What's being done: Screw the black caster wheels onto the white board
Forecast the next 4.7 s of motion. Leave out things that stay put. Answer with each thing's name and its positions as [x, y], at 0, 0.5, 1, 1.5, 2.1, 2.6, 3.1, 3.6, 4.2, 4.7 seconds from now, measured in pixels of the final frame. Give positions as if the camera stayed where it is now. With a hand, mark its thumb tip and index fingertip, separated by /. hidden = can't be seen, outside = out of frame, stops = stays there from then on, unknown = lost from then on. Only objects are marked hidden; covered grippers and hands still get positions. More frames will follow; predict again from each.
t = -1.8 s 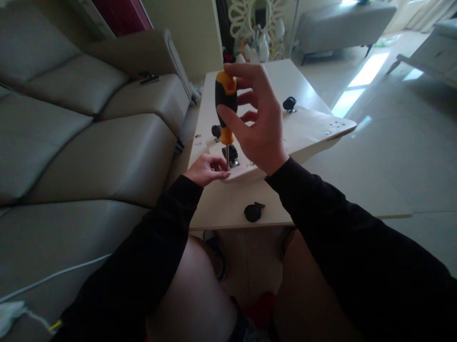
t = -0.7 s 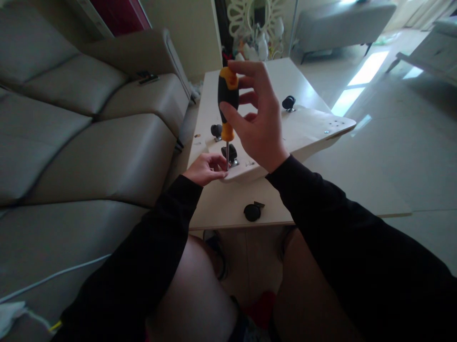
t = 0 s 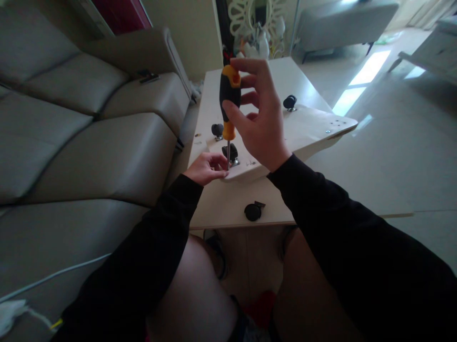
yellow and black screwdriver: [229, 106] [229, 107] [230, 105] [232, 102] [231, 106] [235, 102] [233, 101] [229, 108] [227, 107] [239, 93]
left hand: [231, 175]/[229, 169] [230, 176]/[229, 168] [221, 170]/[224, 163] stops
right hand: [234, 109]/[229, 68] [234, 109]/[228, 65] [235, 112]/[230, 60] [235, 110]/[227, 56] [224, 106]/[232, 50] [231, 104]/[234, 43] [233, 103]/[234, 36] [228, 108]/[224, 51] [226, 110]/[221, 55] [237, 97]/[243, 26]

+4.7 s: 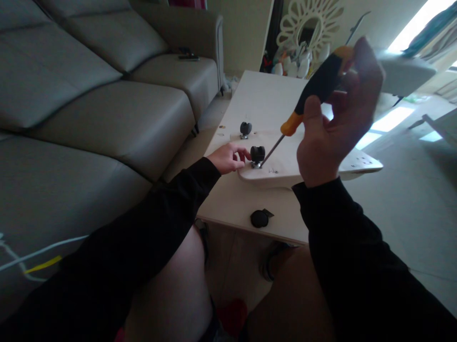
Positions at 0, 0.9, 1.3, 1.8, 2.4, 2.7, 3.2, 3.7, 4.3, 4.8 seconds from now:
yellow and black screwdriver: [307, 103] [303, 96] [295, 98] [276, 110] [277, 110] [293, 98] [280, 107] [277, 110] [293, 102] [286, 109]
small dark screw: [260, 166] [251, 165] [251, 167] [252, 174] [255, 174] [249, 167] [251, 170] stops
left hand: [242, 167]/[250, 163] [240, 164]/[248, 161] [241, 164]/[248, 160] [242, 164]/[249, 160] [247, 166]/[245, 160] [248, 164]/[246, 159] [250, 158]/[248, 158] [249, 159]/[248, 158] [248, 166]/[249, 161] [246, 171]/[251, 164]
right hand: [302, 106]/[347, 42] [307, 92]/[359, 22] [296, 102]/[340, 31] [274, 114]/[298, 59] [273, 114]/[294, 58] [301, 105]/[337, 39] [278, 113]/[307, 54] [275, 115]/[296, 65] [299, 108]/[336, 46] [279, 112]/[312, 57]

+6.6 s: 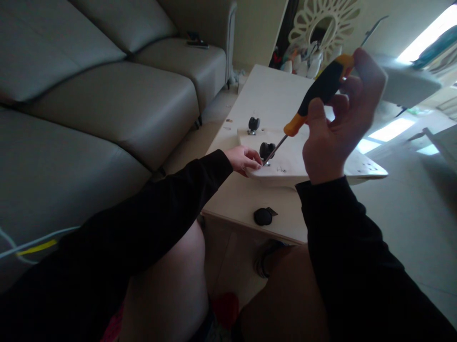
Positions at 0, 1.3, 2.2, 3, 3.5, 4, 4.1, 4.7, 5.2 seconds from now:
yellow and black screwdriver: [310, 104] [303, 104] [300, 104] [297, 104] [301, 104] [339, 76] [343, 72] [304, 103] [344, 82]
small dark screw: [261, 167] [262, 167] [262, 167] [262, 168] [262, 168] [264, 158] [268, 154] [265, 168] [268, 156]
left hand: [262, 171]/[260, 166] [267, 174]/[261, 167] [265, 174]/[260, 167] [264, 173]/[260, 167] [250, 170]/[261, 162] stops
right hand: [305, 108]/[351, 57] [299, 110]/[339, 56] [296, 110]/[331, 60] [292, 113]/[329, 56] [297, 114]/[334, 55] [336, 82]/outside [339, 80]/outside [299, 108]/[338, 49] [331, 98]/[414, 28]

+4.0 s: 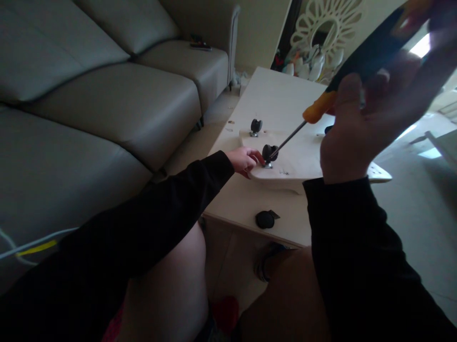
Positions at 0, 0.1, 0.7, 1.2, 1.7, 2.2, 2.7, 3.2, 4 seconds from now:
yellow and black screwdriver: [346, 78] [350, 74] [308, 105] [351, 84] [320, 100] [319, 105] [334, 102] [339, 108] [347, 144]
small dark screw: [267, 161] [271, 156] [267, 171] [271, 158] [266, 171] stops
left hand: [252, 172]/[264, 165] [252, 172]/[264, 165] [255, 171]/[265, 164] [254, 171]/[264, 164] [254, 171]/[264, 164] [258, 173]/[266, 168] [256, 171]/[264, 166] [249, 155]/[250, 154] [237, 145]/[236, 142]
right hand: [343, 84]/outside [346, 82]/outside [303, 110]/[345, 51] [337, 100]/[427, 29] [317, 111]/[375, 50] [314, 110]/[366, 58] [327, 110]/[386, 57] [327, 106]/[403, 46] [335, 149]/[375, 102]

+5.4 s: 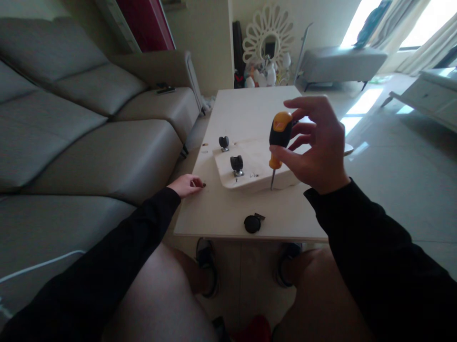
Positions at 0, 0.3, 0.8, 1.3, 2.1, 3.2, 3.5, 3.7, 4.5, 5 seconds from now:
yellow and black screwdriver: [278, 143] [276, 142] [263, 125] [251, 127] [251, 128] [248, 130] [247, 130] [258, 122] [286, 110] [265, 119]
small dark screw: [204, 185] [206, 185] [222, 184] [227, 187] [228, 188] [229, 188] [230, 188] [228, 181] [247, 161] [239, 168]
left hand: [204, 191]/[202, 189] [209, 188]/[205, 185] [225, 187]/[225, 178] [229, 192]/[233, 176] [228, 194]/[234, 177] [230, 194]/[235, 177] [231, 194]/[235, 177] [231, 190]/[232, 175] [235, 171]/[233, 157] [234, 171]/[232, 160]
right hand: [272, 152]/[281, 108] [270, 150]/[279, 105] [261, 130]/[276, 91] [242, 130]/[264, 93] [243, 132]/[260, 97] [248, 136]/[253, 95] [253, 138]/[254, 96] [260, 126]/[270, 85] [286, 109]/[306, 77] [265, 116]/[276, 86]

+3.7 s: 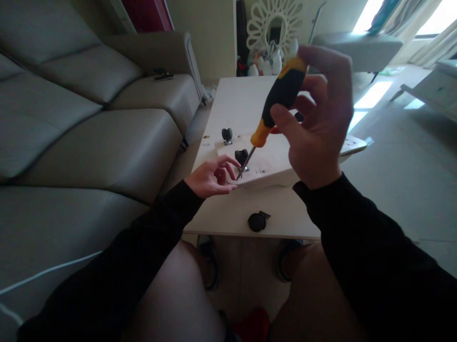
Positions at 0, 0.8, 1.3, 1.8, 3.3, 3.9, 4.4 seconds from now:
yellow and black screwdriver: [275, 108] [303, 97] [277, 107] [275, 107] [251, 105] stops
small dark screw: [237, 179] [255, 156] [246, 163] [245, 165] [250, 166] stops
left hand: [236, 187]/[237, 170] [240, 166]/[237, 151] [239, 165]/[236, 154] [238, 166]/[232, 156] [238, 169]/[232, 158] stops
right hand: [276, 115]/[298, 58] [303, 96]/[334, 55] [277, 104]/[294, 67] [273, 106]/[287, 69] [249, 112]/[249, 70] [250, 100]/[248, 73] [253, 101]/[249, 71]

